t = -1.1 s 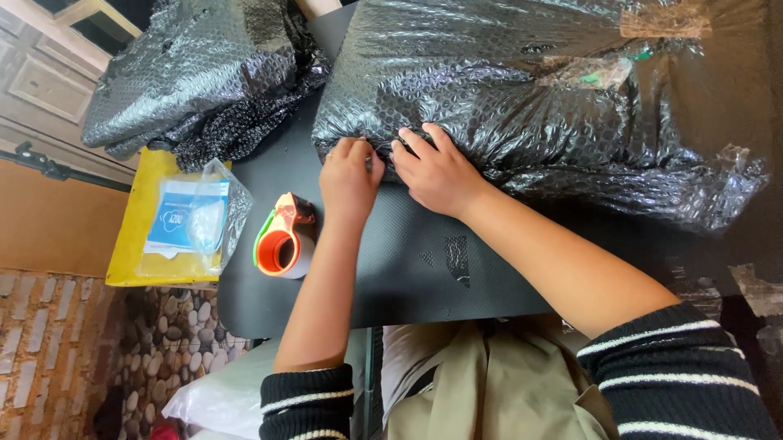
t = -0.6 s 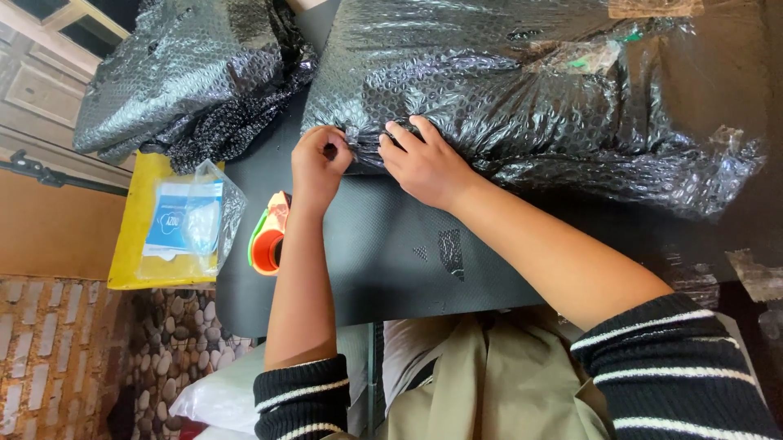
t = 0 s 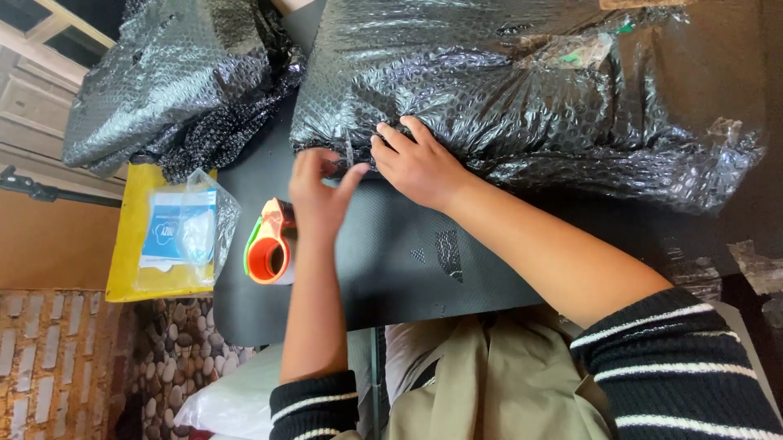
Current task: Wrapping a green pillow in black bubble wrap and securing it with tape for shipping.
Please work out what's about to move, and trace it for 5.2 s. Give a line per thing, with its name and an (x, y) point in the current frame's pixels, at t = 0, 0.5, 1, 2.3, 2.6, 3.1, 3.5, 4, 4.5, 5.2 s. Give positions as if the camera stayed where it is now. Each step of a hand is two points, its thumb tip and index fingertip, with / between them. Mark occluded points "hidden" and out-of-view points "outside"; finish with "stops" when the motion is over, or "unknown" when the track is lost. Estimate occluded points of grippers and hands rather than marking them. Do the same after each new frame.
green pillow wrapped in black bubble wrap: (524, 83) (524, 83) (524, 83) (524, 83) (524, 83) (487, 86) (441, 133) (463, 134) (458, 96) (448, 86)
strip of clear tape: (347, 152) (320, 156) (334, 187) outside outside outside stops
left hand: (361, 163)/(334, 158) (308, 151)/(304, 149) (324, 196)/(312, 184) (487, 277)/(483, 266) (452, 269)/(452, 258) (440, 285)/(423, 233) (413, 317)/(354, 260) (429, 324)/(365, 243) (326, 204)/(289, 189) (369, 273)/(360, 227)
right hand: (379, 152)/(377, 148) (377, 156)/(378, 151) (371, 202)/(361, 162) outside outside (595, 229)/(654, 200) (698, 61)/(716, 24) (665, 145)/(695, 131) (455, 322)/(459, 273) (608, 94)/(581, 60)

